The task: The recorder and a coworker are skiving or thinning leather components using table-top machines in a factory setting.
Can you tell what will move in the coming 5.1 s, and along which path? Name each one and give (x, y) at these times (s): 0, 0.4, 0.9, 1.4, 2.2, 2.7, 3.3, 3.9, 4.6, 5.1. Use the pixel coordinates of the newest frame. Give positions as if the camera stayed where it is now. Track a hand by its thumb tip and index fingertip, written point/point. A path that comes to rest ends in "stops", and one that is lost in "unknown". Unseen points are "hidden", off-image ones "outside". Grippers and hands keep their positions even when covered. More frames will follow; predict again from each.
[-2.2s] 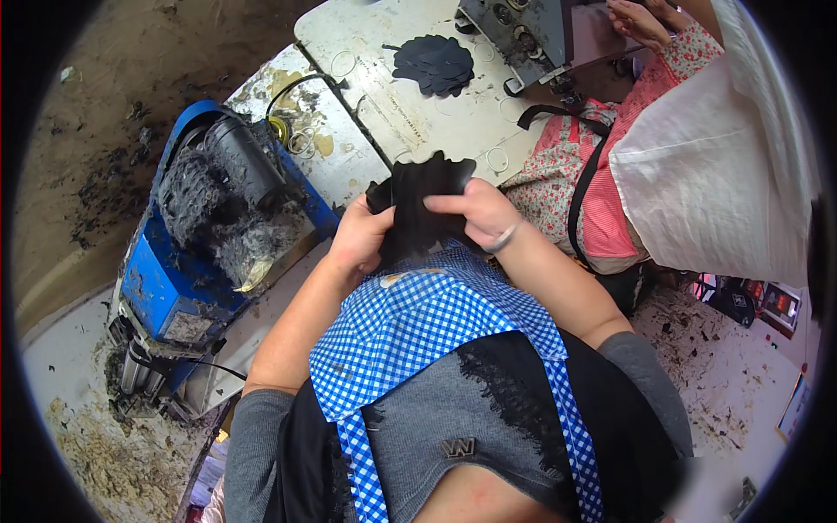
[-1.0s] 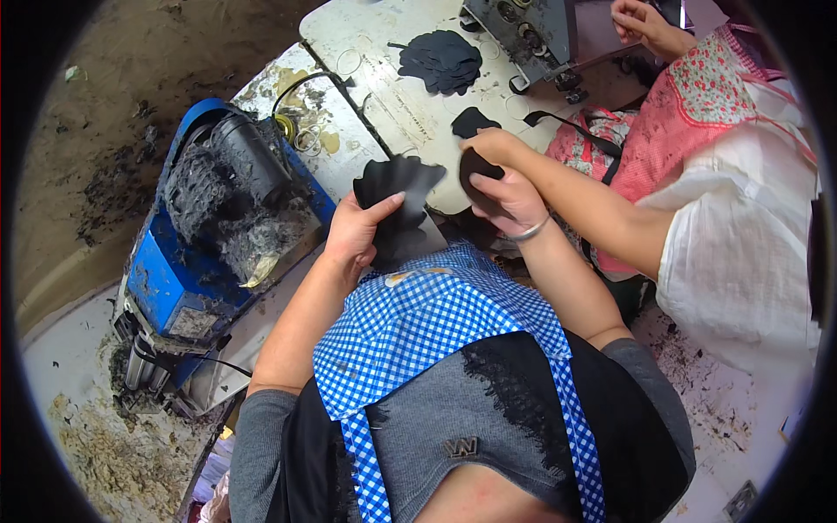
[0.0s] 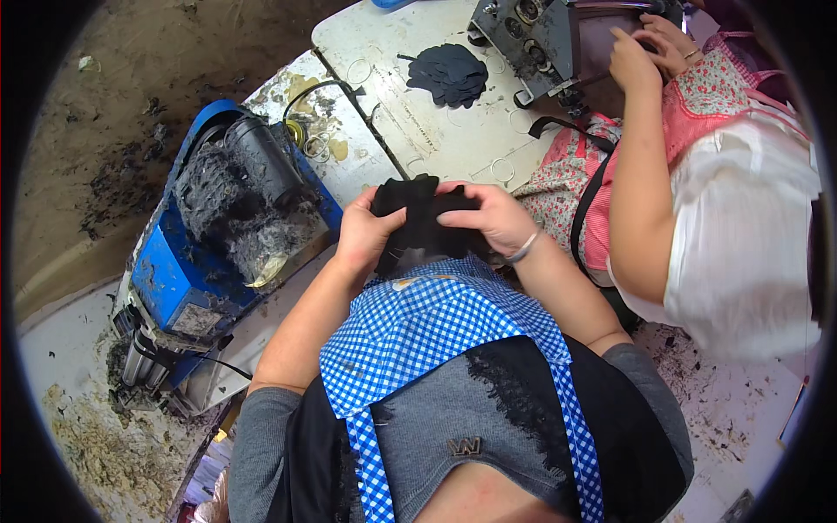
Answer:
stack of black leather pieces: (421, 220) (428, 215) (414, 219) (440, 206) (444, 206) (393, 211) (427, 221) (410, 241) (393, 215) (416, 211)
small batch of black leather pieces: hidden hidden hidden hidden hidden (474, 206) (445, 216) (468, 144) hidden hidden
left hand: (412, 208)/(405, 194) (400, 197)/(408, 196) (399, 187)/(413, 189) (412, 216)/(417, 200) (427, 215)/(422, 193) (399, 195)/(402, 187) (413, 200)/(426, 197) (421, 227)/(421, 216) (395, 197)/(399, 193) (425, 212)/(419, 191)
right hand: (447, 217)/(435, 196) (448, 195)/(449, 176) (425, 250)/(422, 223) (470, 177)/(467, 164) (481, 178)/(475, 165) (486, 197)/(476, 169) (456, 203)/(444, 187) (462, 174)/(470, 167) (465, 185)/(453, 175) (448, 189)/(443, 166)

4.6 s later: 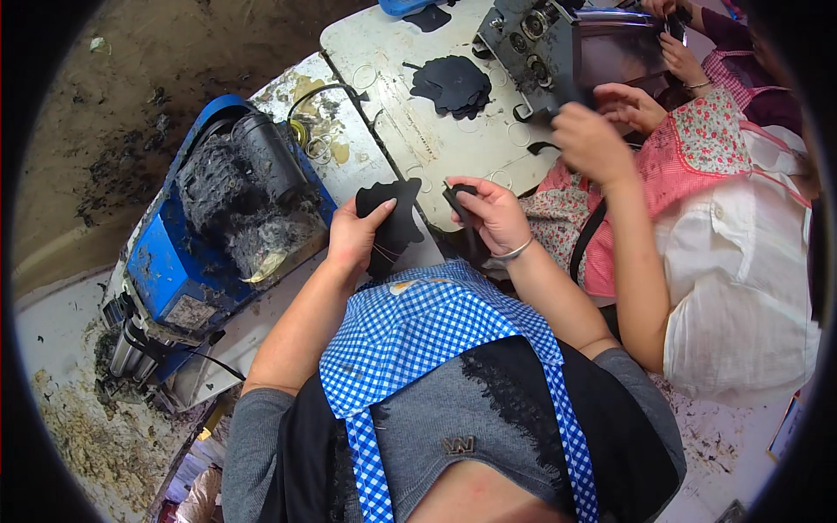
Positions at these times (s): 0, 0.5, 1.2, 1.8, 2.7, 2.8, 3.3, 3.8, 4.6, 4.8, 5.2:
stack of black leather pieces: (391, 220) (415, 216) (390, 208) (431, 212) (474, 148) (473, 148) (465, 157) stops
left hand: (393, 202)/(397, 198) (423, 218)/(417, 197) (408, 203)/(391, 186) (426, 214)/(428, 198) (391, 258)/(367, 227) (387, 257)/(364, 221) (395, 256)/(391, 236) (400, 269)/(374, 228) (373, 267)/(354, 242) (374, 264)/(358, 247) (385, 264)/(369, 245)
right hand: (463, 193)/(451, 183) (446, 197)/(442, 174) (469, 189)/(460, 176) (442, 197)/(443, 176) (483, 138)/(510, 119) (484, 139)/(509, 124) (407, 260)/(403, 241) (421, 268)/(427, 264) (442, 209)/(448, 192) (407, 244)/(413, 227) (412, 231)/(408, 215)

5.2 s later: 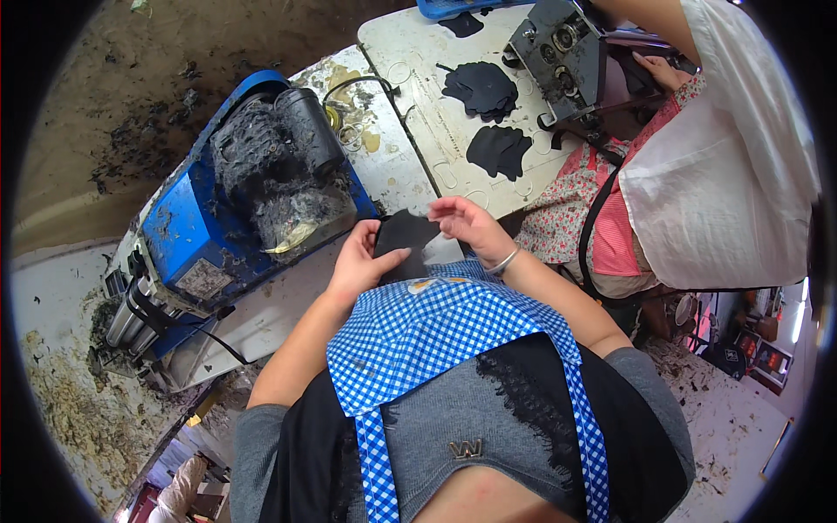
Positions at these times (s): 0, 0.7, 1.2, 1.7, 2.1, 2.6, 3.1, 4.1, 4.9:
bundle of black leather pieces: (405, 242) (409, 217) (410, 216) (420, 218) (410, 218) (401, 196) (418, 214) (420, 201) (423, 204)
small batch of black leather pieces: hidden hidden hidden hidden hidden (484, 259) (445, 236) (471, 165) (471, 165)
left hand: (409, 251)/(393, 232) (404, 214)/(416, 204) (416, 224)/(413, 198) (422, 229)/(423, 213) (408, 217)/(409, 205) (417, 203)/(408, 185) (427, 206)/(424, 189) (429, 204)/(430, 196) (423, 198)/(424, 188)
right hand: (438, 220)/(435, 206) (455, 201)/(453, 190) (440, 218)/(432, 206) (441, 214)/(439, 191) (473, 203)/(472, 184) (477, 255)/(465, 230) (455, 230)/(445, 191) (445, 199)/(444, 191) (459, 201)/(455, 189)

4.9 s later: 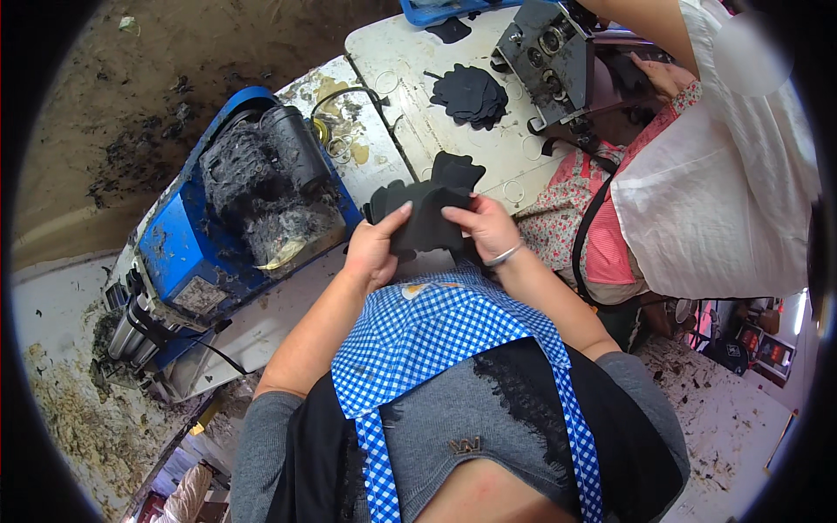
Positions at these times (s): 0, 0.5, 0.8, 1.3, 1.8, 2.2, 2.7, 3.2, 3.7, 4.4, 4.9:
bundle of black leather pieces: (412, 216) (404, 221) (397, 220) (406, 220) (396, 219) (396, 220) (393, 224) (400, 223) (400, 217) (408, 224) (416, 225)
left hand: (411, 210)/(413, 199) (409, 212)/(407, 199) (410, 213)/(407, 202) (418, 225)/(418, 212) (421, 221)/(418, 217) (420, 227)/(415, 214) (413, 231)/(405, 218) (418, 232)/(414, 219) (400, 224)/(401, 209) (411, 217)/(405, 207) (418, 228)/(417, 212)
right hand: (447, 211)/(444, 199) (432, 221)/(429, 209) (472, 180)/(490, 159) (431, 222)/(435, 219) (428, 230)/(430, 224) (430, 226)/(430, 221) (427, 229)/(425, 224) (430, 228)/(429, 226) (469, 196)/(470, 186) (423, 237)/(425, 230) (446, 217)/(447, 197)

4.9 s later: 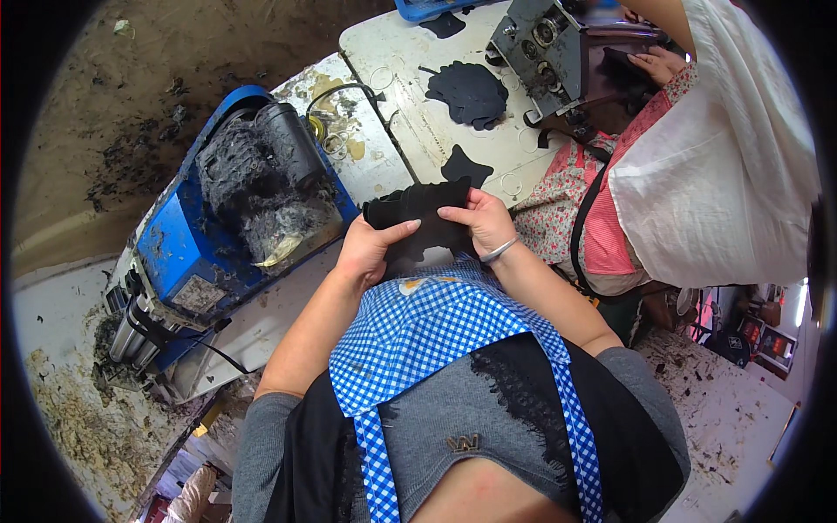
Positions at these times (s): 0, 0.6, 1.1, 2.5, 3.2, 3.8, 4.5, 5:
bundle of black leather pieces: (413, 220) (412, 223) (417, 220) (420, 222) (426, 231) (460, 166) stops
stack of black leather pieces: hidden hidden hidden hidden hidden (379, 252) (381, 250) (406, 228)
left hand: (415, 222)/(414, 206) (414, 216)/(408, 197) (401, 212)/(395, 198) (416, 206)/(412, 194) (395, 193)/(409, 198) (360, 271)/(346, 267) (395, 264)/(388, 249) (423, 241)/(424, 221)
right hand: (444, 211)/(445, 191) (429, 234)/(422, 217) (464, 214)/(451, 194) (437, 220)/(430, 200) (458, 218)/(441, 194) (464, 195)/(463, 173) (444, 220)/(448, 203) (426, 219)/(427, 215)

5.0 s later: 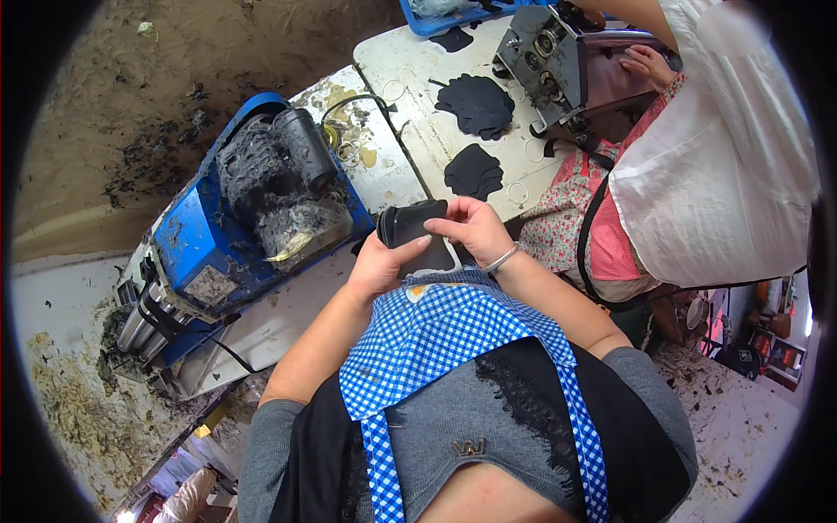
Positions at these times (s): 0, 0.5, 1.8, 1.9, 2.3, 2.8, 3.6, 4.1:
stack of black leather pieces: (412, 230) (403, 226) (394, 223) (395, 222) (416, 224) (406, 224) (419, 223) (421, 222)
black leather piece: hidden hidden (449, 213) (470, 195) (472, 172) stops
left hand: (428, 242)/(430, 224) (417, 234)/(411, 209) (409, 218)/(414, 209) (412, 222)/(413, 211) (430, 229)/(428, 214) (421, 226)/(418, 213) (429, 227)/(426, 213) (423, 224)/(426, 212)
right hand: (432, 222)/(433, 219) (432, 218)/(429, 215) (452, 206)/(446, 205) (472, 187)/(469, 190) (431, 222)/(433, 225) (480, 189)/(503, 180) (439, 210)/(446, 217) (436, 210)/(442, 219)

